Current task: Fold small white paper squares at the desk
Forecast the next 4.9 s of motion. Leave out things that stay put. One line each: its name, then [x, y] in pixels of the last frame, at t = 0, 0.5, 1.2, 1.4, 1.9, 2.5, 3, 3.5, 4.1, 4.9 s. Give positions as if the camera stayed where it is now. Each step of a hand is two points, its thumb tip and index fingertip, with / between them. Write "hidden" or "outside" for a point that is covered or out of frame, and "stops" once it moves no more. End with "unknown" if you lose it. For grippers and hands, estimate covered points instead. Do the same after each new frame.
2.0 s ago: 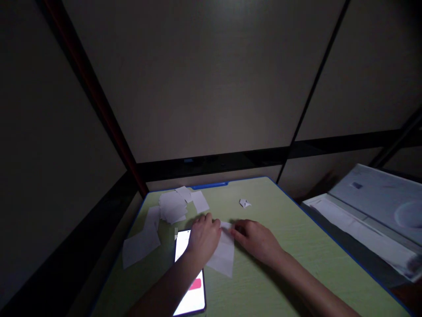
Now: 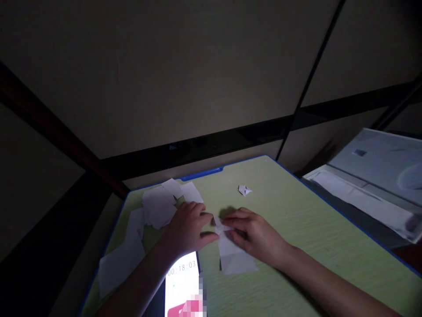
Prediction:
creased white paper strip: [233, 246] [232, 252] [231, 253] [232, 252] [232, 253] [231, 254] [232, 254] [232, 254] [231, 256] [232, 244]
left hand: [217, 239]/[213, 222] [219, 247]/[214, 221] [219, 252]/[216, 221] [218, 253]/[216, 221] [219, 252]/[215, 225] [219, 252]/[215, 225] [219, 254]/[216, 224] [220, 254]/[216, 223] stops
right hand: [231, 232]/[220, 226] [230, 240]/[219, 236] [228, 242]/[219, 238] [226, 241]/[219, 238] [227, 241]/[218, 238] [226, 245]/[218, 241] [228, 245]/[219, 242] [228, 245]/[219, 243] [227, 247]/[219, 243] [236, 222]/[237, 225]

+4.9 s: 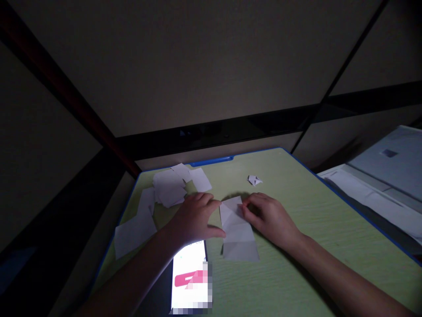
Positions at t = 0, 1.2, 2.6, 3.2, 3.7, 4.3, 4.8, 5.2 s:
creased white paper strip: [237, 228] [160, 265] [181, 265] [176, 242] [185, 231] [239, 169] [236, 169] [236, 169]
left hand: [224, 238]/[224, 206] [187, 210]/[187, 214] [204, 232]/[206, 227] [192, 215]/[192, 214] [193, 213]/[193, 220] [192, 225]/[199, 231] stops
right hand: [243, 208]/[244, 212] [204, 205]/[214, 212] [216, 202]/[214, 199] [219, 202]/[223, 204] [225, 194]/[232, 198] [256, 158]/[258, 161] [207, 176]/[207, 165] [204, 175]/[203, 171]

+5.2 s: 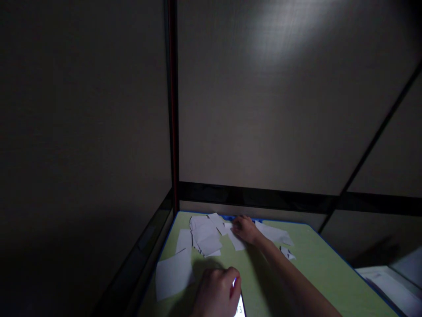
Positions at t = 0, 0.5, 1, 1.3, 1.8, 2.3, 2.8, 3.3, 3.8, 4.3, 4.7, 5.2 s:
white paper strip: [235, 238] [238, 259] [251, 260] [258, 299] [262, 302] [258, 303] [253, 308] [248, 293] [252, 306] [255, 309] stops
left hand: [236, 279]/[239, 289] [231, 262]/[231, 250] [239, 266]/[234, 269] [235, 268]/[234, 272] [239, 266]/[237, 276] [240, 266]/[238, 270] [241, 264]/[239, 270] [241, 265]/[243, 265] [244, 267]/[248, 270] [244, 268]/[248, 271] [241, 266]/[246, 268] [241, 266]/[246, 268]
right hand: [235, 230]/[234, 225] [246, 248]/[246, 248] [262, 252]/[262, 253] [259, 269]/[256, 247] [246, 271]/[247, 269] [252, 278]/[246, 276] [246, 293]/[234, 278] [243, 275]/[238, 283] [244, 280]/[241, 296] [244, 281]/[246, 298] [244, 281]/[242, 295] [245, 281]/[245, 298]

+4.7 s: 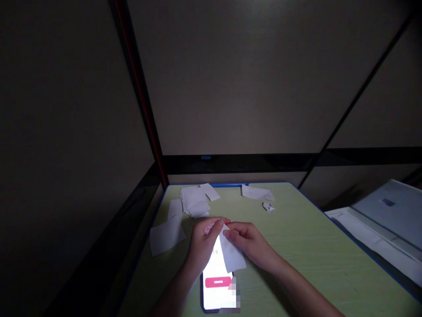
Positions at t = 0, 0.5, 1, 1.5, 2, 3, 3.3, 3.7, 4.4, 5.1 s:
white paper strip: [231, 249] [232, 250] [233, 250] [234, 252] [234, 249] [235, 249] [237, 250] [234, 233] [236, 241] [237, 245]
left hand: [224, 221]/[229, 222] [224, 221]/[229, 222] [225, 221]/[229, 223] [223, 222]/[227, 225] [226, 223]/[229, 225] [223, 222]/[226, 223] [219, 219]/[224, 220] [232, 231]/[233, 233] [231, 230]/[234, 240] [234, 233]/[235, 244]
right hand: [226, 232]/[225, 242] [227, 232]/[228, 245] [226, 233]/[225, 243] [227, 234]/[225, 246] [227, 233]/[225, 241] [225, 234]/[230, 241] [227, 233]/[233, 241] [234, 224]/[232, 228] [235, 223]/[233, 230] [236, 222]/[235, 224]

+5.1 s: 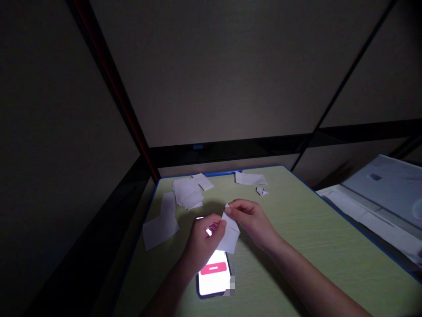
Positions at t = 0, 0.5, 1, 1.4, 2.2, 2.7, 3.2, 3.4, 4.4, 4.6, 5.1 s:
white paper strip: [229, 232] [231, 234] [236, 238] [231, 232] [232, 233] [233, 233] [230, 232] [228, 229] [227, 233] [226, 236] [223, 232]
left hand: [226, 222]/[227, 231] [226, 225]/[227, 235] [229, 231]/[227, 243] [224, 227]/[222, 237] [225, 228]/[223, 239] [226, 229]/[226, 240] [226, 222]/[223, 235] [224, 220]/[225, 228] [216, 215]/[218, 217] stops
right hand: [227, 210]/[227, 212] [229, 211]/[229, 211] [245, 196]/[244, 199] [229, 211]/[228, 213] [229, 212]/[229, 212] [229, 211]/[231, 213] [234, 200]/[232, 204] [226, 210]/[226, 216] [222, 216]/[225, 222] [220, 221]/[223, 225] [222, 221]/[226, 228]

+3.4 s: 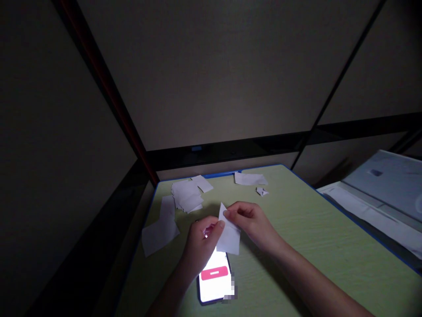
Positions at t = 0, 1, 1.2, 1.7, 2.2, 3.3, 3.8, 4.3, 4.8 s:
white paper strip: [228, 232] [227, 237] [226, 240] [223, 236] [223, 237] [226, 218] [230, 210] [224, 220] [219, 227]
left hand: [224, 223]/[224, 231] [216, 219]/[217, 220] [217, 220]/[218, 221] [215, 218]/[218, 221] [217, 219]/[219, 222] [183, 224]/[191, 212] unknown
right hand: [225, 213]/[226, 219] [221, 220]/[225, 225] [219, 225]/[223, 229] [221, 225]/[226, 231] [221, 225]/[226, 231] [229, 209]/[231, 215] [235, 199]/[236, 205] [228, 208]/[229, 214] [223, 216]/[228, 224]

